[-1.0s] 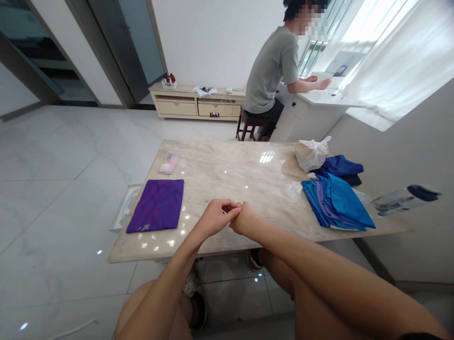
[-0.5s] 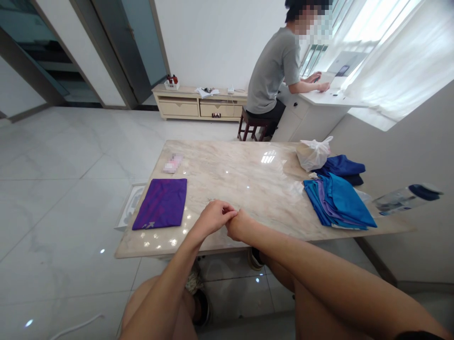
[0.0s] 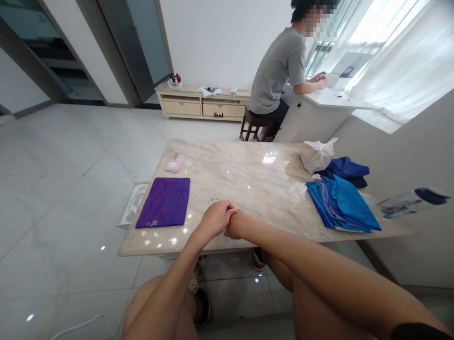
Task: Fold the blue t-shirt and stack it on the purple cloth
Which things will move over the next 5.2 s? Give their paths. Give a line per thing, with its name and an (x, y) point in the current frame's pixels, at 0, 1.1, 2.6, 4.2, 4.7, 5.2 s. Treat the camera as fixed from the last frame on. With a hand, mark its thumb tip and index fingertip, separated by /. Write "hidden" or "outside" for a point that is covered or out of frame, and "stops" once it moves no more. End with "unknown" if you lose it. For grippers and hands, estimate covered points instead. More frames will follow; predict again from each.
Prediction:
blue t-shirt: (351, 202) (358, 199) (249, 196) (250, 196) (263, 220) (259, 218)
left hand: (233, 210)/(235, 215) (231, 201)/(227, 206) (212, 178)/(219, 184) (195, 169)/(193, 169) (205, 179)/(204, 181) (200, 188)/(201, 181)
right hand: (224, 232)/(220, 226) (321, 192)/(324, 188) (266, 155)/(268, 166) (318, 164)/(312, 161) (297, 173)/(300, 176) (296, 165)/(299, 175)

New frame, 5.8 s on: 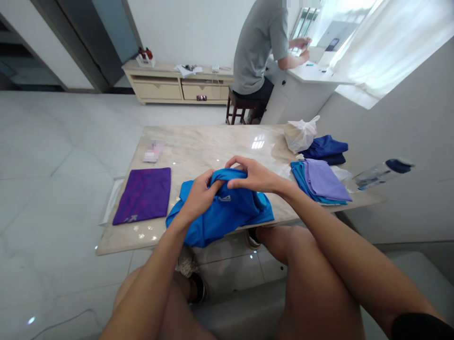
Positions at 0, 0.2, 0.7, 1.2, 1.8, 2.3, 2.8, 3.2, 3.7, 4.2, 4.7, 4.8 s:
blue t-shirt: (220, 210) (216, 208) (213, 216) (243, 225) (225, 197) (221, 202) (235, 198) (237, 198) (227, 197) (231, 203) (233, 204) (232, 201)
left hand: (226, 177)/(223, 182) (202, 166)/(203, 172) (194, 197)/(199, 198) (225, 226)/(226, 230) (191, 173)/(189, 177) (171, 173)/(176, 172) (179, 173)/(182, 176) (201, 181)/(192, 182) (180, 162)/(170, 181) (197, 195)/(190, 199) (192, 176)/(190, 181) (188, 173)/(186, 178)
right hand: (224, 185)/(225, 172) (224, 207)/(219, 192) (228, 211)/(223, 195) (248, 191)/(239, 190) (269, 161)/(263, 159) (275, 165)/(267, 161) (287, 147)/(281, 149) (290, 144)/(286, 148) (275, 147)/(276, 156) (272, 158)/(278, 166) (267, 168)/(270, 173) (267, 165)/(269, 169)

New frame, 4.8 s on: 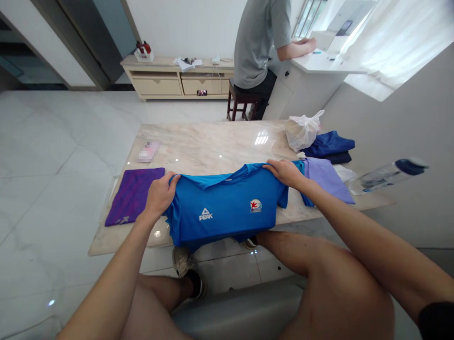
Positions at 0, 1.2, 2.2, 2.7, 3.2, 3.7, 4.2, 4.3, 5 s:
blue t-shirt: (226, 205) (226, 200) (226, 199) (229, 205) (234, 212) (233, 211) (231, 201) stops
left hand: (179, 176)/(179, 180) (185, 183)/(180, 179) (170, 199)/(173, 190) (205, 200)/(202, 188) (213, 218)/(208, 204) (210, 200)/(205, 187) (209, 178)/(205, 167) (208, 174)/(204, 164) (205, 157)/(202, 149)
right hand: (264, 168)/(267, 171) (264, 163)/(261, 161) (282, 181)/(282, 180) (257, 184)/(261, 181) (262, 197)/(265, 196) (253, 191)/(257, 179) unknown

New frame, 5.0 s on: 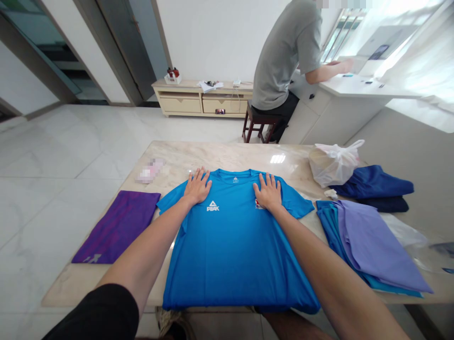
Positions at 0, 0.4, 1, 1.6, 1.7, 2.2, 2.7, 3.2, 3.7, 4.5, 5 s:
left hand: (210, 181)/(209, 171) (211, 177)/(209, 167) (209, 175)/(205, 163) (193, 282)/(190, 255) (185, 289)/(176, 277) (209, 227)/(207, 208) (215, 237)/(215, 212) (215, 241)/(215, 217) (208, 244)/(210, 220) (213, 217)/(214, 200) (214, 211)/(213, 193)
right hand: (255, 183)/(261, 174) (254, 180)/(260, 172) (258, 182)/(265, 174) (312, 281)/(302, 256) (317, 279)/(304, 260) (296, 204)/(306, 203) (314, 223)/(323, 220) (315, 199)/(317, 198) (295, 192)/(295, 195) (259, 213)/(260, 197) (261, 204)/(261, 189)

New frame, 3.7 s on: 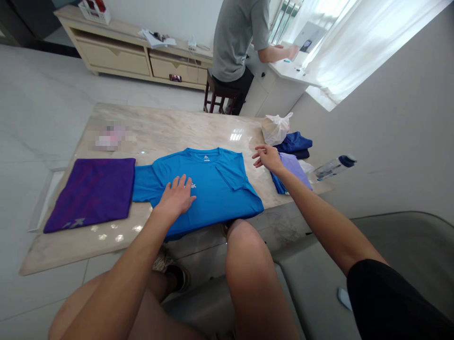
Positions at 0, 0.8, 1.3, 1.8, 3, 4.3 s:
left hand: (193, 195)/(190, 179) (194, 174)/(191, 162) (194, 170)/(189, 157) (187, 228)/(179, 209) (143, 158)/(141, 157) (189, 162)/(188, 163)
right hand: (254, 147)/(254, 150) (229, 169)/(229, 158) (230, 162)/(229, 152) (255, 215)/(247, 202) (258, 174)/(255, 177) (258, 174)/(255, 177)

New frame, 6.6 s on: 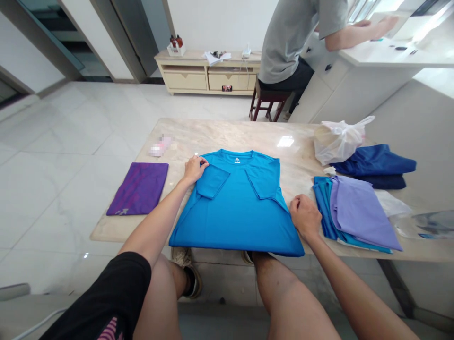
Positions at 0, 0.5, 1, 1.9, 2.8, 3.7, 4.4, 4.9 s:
blue t-shirt: (237, 203) (236, 202) (236, 202) (236, 202) (236, 202) (234, 207) (229, 175) (230, 186)
left hand: (207, 164)/(207, 165) (213, 174)/(213, 161) (220, 219)/(224, 205) (224, 221)/(226, 214) (210, 204)/(211, 188) (206, 174)/(197, 175) (197, 100)/(192, 107) (179, 203)/(182, 205)
right hand: (298, 200)/(294, 203) (297, 200)/(294, 203) (298, 199)/(294, 201) (263, 197)/(261, 197) (268, 200)/(271, 187) (270, 178)/(278, 179) (271, 107)/(274, 107) (290, 203)/(283, 200)

